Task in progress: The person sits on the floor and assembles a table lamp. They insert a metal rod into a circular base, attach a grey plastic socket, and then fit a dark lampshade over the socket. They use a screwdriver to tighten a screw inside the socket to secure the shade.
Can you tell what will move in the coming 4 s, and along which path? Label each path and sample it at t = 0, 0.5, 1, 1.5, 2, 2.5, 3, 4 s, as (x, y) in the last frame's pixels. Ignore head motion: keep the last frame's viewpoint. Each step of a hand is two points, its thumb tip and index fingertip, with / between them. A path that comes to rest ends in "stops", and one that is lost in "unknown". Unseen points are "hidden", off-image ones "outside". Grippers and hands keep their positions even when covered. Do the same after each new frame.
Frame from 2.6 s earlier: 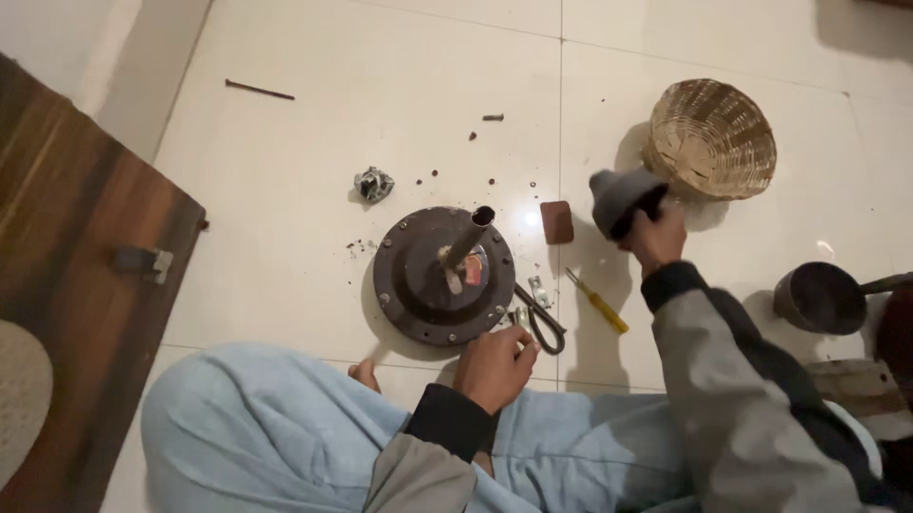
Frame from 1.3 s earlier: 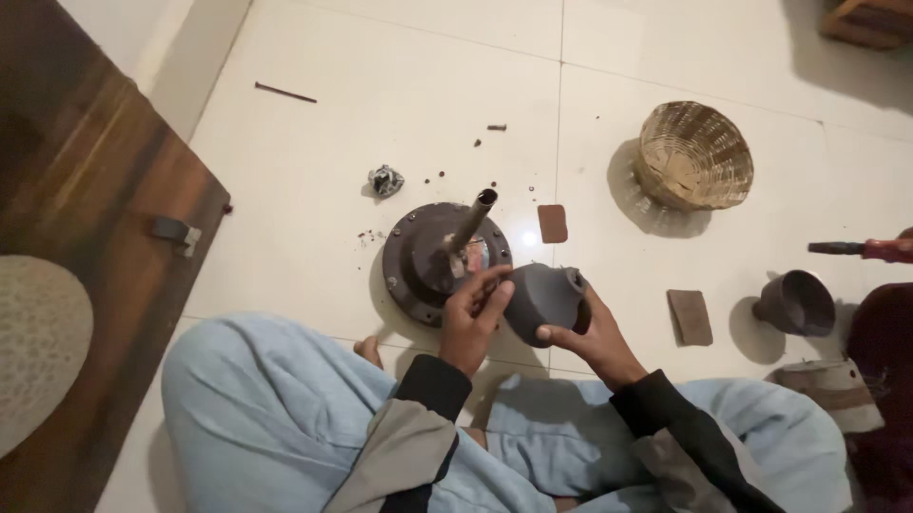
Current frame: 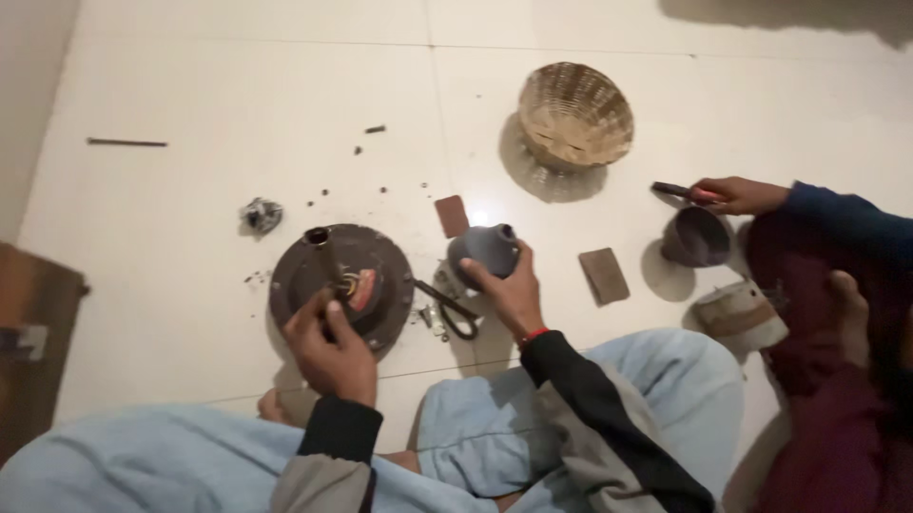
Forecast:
grey plastic canopy cup: (485, 254) (463, 262) (481, 251) (516, 239) (523, 232) (445, 183) (367, 245) (356, 240)
left hand: (335, 304)/(326, 293) (322, 304)/(315, 296) (337, 305)/(310, 290) (353, 301)/(338, 283) (371, 292)/(354, 278) (384, 288)/(363, 272) (382, 287)/(363, 273) (388, 298)/(326, 276)
right hand: (465, 261)/(509, 238) (446, 273)/(490, 244) (470, 246)/(498, 238) (520, 223)/(505, 230) (549, 218)/(518, 219) (453, 208)/(459, 156) (356, 282)/(394, 195) (344, 277)/(384, 188)

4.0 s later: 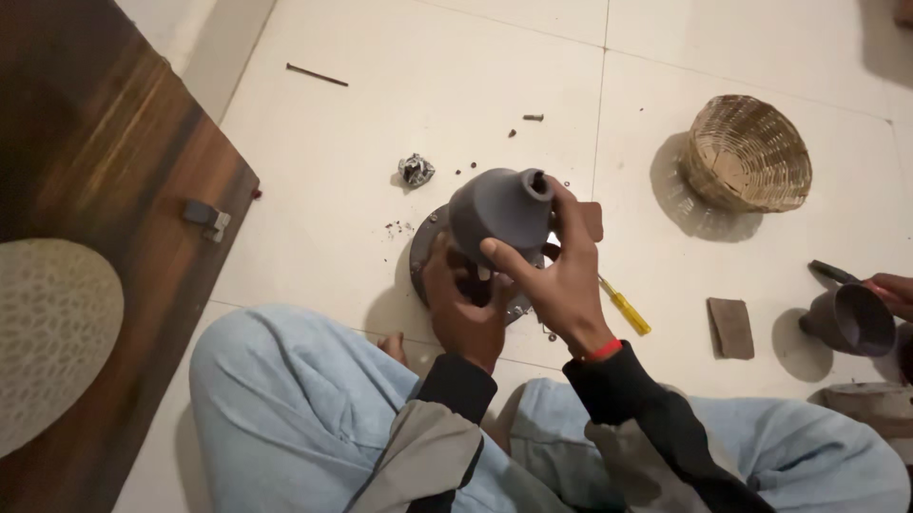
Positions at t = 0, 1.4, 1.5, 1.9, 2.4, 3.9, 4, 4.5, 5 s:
grey plastic canopy cup: (501, 215) (517, 219) (514, 217) (510, 217) (507, 221) (507, 220) (507, 223) (496, 229) (502, 240)
left hand: (499, 278)/(449, 241) (494, 258)/(490, 253) (494, 257)/(491, 255) (498, 255)/(492, 253) (500, 255)/(493, 247) (493, 250)/(483, 238) (494, 250)/(489, 246) (493, 243)/(483, 243) (496, 250)/(486, 234)
right hand: (485, 247)/(537, 174) (489, 246)/(555, 179) (487, 249)/(551, 181) (487, 252)/(548, 178) (495, 267)/(542, 177) (487, 260)/(538, 180) (484, 258)/(542, 189) (461, 244)/(546, 210) (478, 259)/(525, 203)

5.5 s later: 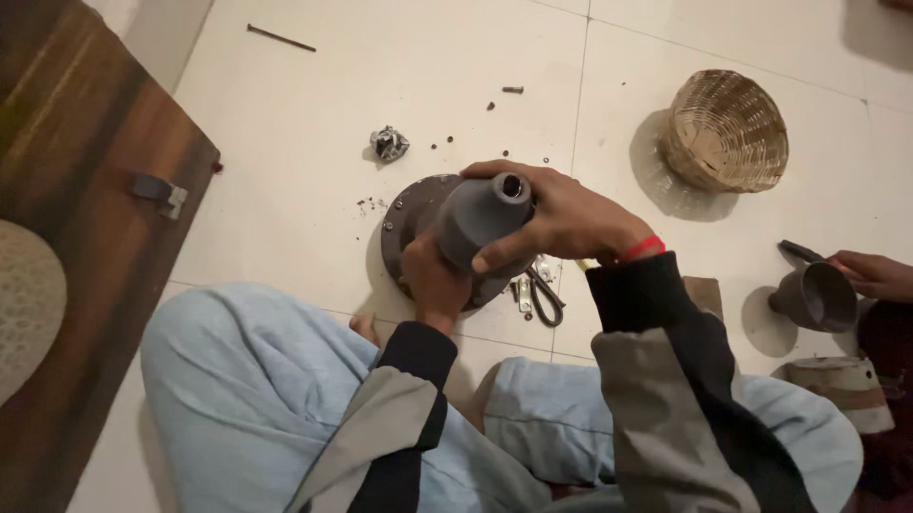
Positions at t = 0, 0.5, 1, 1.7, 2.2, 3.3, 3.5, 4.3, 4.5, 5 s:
grey plastic canopy cup: (482, 221) (469, 216) (472, 204) (478, 214) (459, 218) (460, 221) (462, 230) (454, 241) (460, 231) (463, 231)
left hand: (472, 231)/(465, 224) (476, 232)/(459, 223) (471, 231)/(467, 225) (482, 229)/(474, 212) (473, 230)/(452, 202) (485, 214)/(465, 172) (489, 231)/(471, 192) (461, 232)/(446, 196) (459, 225)/(445, 192) (466, 217)/(451, 193)
right hand: (484, 271)/(466, 181) (478, 268)/(446, 181) (433, 205)/(494, 187) (457, 206)/(470, 174) (454, 190)/(459, 179) (443, 207)/(461, 175) (450, 221)/(464, 189) (444, 259)/(467, 200) (509, 256)/(520, 217) (586, 253)/(594, 233)

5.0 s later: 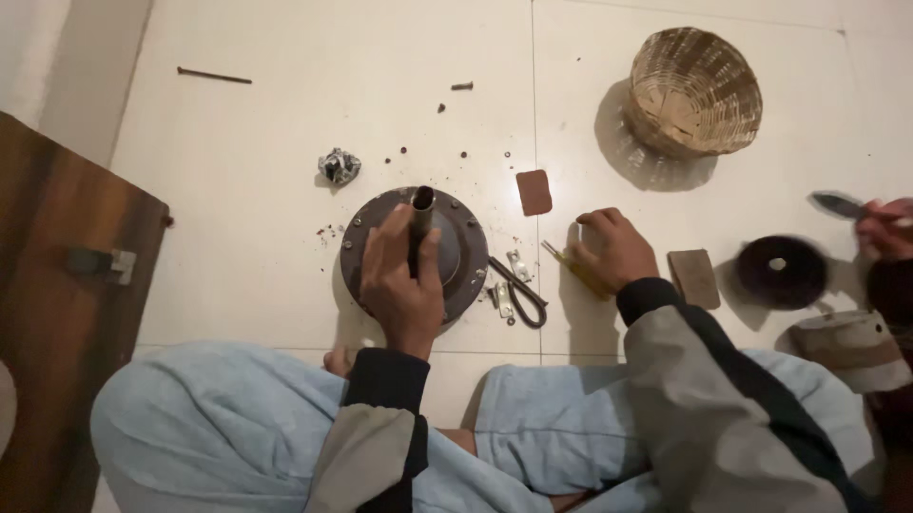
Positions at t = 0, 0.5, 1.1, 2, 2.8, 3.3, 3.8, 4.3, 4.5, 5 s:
dark plastic canopy cup: (780, 272) (780, 272) (780, 272) (780, 272) (486, 155) (524, 180) (347, 256) (415, 207) (524, 115) (462, 161)
left hand: (433, 229)/(413, 208) (442, 229)/(420, 212) (402, 222)/(386, 211) (396, 226)/(384, 220) (424, 227)/(415, 223) (447, 230)/(431, 215) (450, 227)/(436, 207) (456, 229)/(442, 210) (453, 231)/(444, 209) (448, 231)/(443, 208)
right hand: (572, 241)/(578, 218) (600, 235)/(605, 215) (562, 258)/(569, 238) (563, 242)/(571, 214) (463, 205)/(461, 144) (560, 191)/(555, 177) (484, 245)/(471, 164) (525, 170)/(502, 122) (577, 124)/(576, 89) (547, 147)/(526, 131)

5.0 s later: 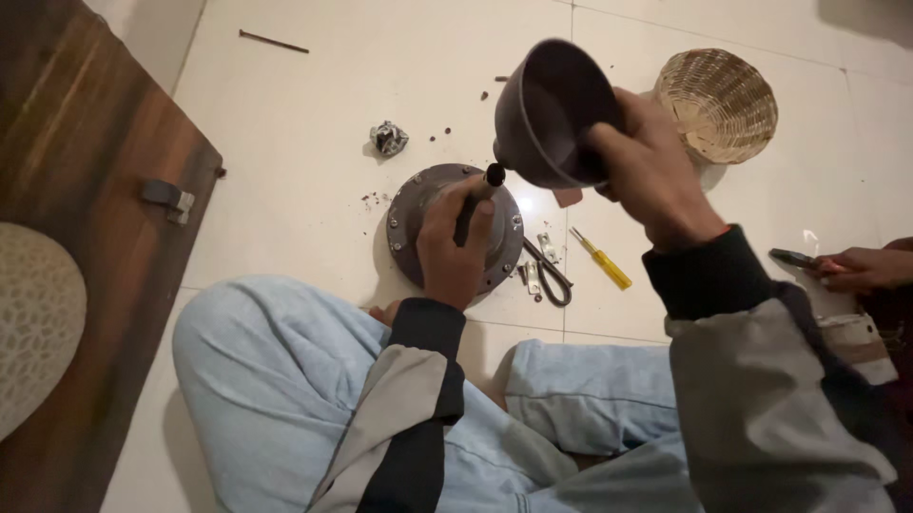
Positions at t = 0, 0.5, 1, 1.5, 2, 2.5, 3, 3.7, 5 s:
dark plastic canopy cup: (556, 114) (546, 135) (528, 150) (531, 157) (535, 154) (517, 166) (531, 180) (530, 189) (491, 197)
left hand: (486, 205)/(482, 185) (490, 208)/(480, 187) (492, 207)/(475, 191) (505, 207)/(498, 179) (466, 212)/(487, 143) (525, 225)/(511, 175) (556, 231)/(497, 137) (558, 243)/(518, 172) (485, 239)/(467, 195)
right hand: (592, 133)/(571, 118) (586, 138)/(579, 119) (565, 138)/(585, 110) (572, 156)/(596, 136) (570, 144)/(592, 125) (562, 150)/(582, 128) (560, 151)/(574, 134) (554, 160)/(558, 144) (518, 160)/(513, 169)

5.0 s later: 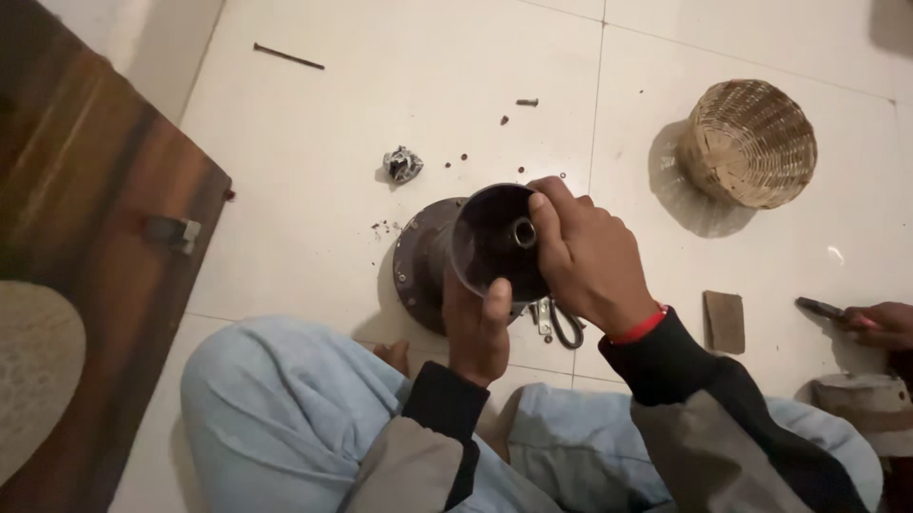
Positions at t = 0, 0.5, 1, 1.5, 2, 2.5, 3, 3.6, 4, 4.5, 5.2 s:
small metal bracket: (544, 319) (544, 319) (544, 319) (544, 319) (547, 310) (582, 256) (552, 234) (530, 231) (524, 232) (518, 234) (522, 227)
left hand: (497, 283)/(480, 230) (488, 263)/(473, 220) (472, 249)/(414, 186) (520, 230)/(512, 203) (504, 250)/(510, 200) (506, 241)/(516, 201) (514, 243)/(525, 197) (515, 244)/(539, 192) (510, 243)/(536, 189) (501, 246)/(531, 196) (492, 241)/(514, 196)
right hand: (536, 203)/(530, 207) (555, 190)/(528, 192) (585, 282)/(582, 274) (551, 305)/(554, 292) (548, 309)/(547, 293) (607, 252)/(605, 246) (584, 214)/(588, 216) (562, 213)/(571, 213) (558, 222)/(559, 201) (611, 236)/(606, 224) (538, 301)/(539, 296)

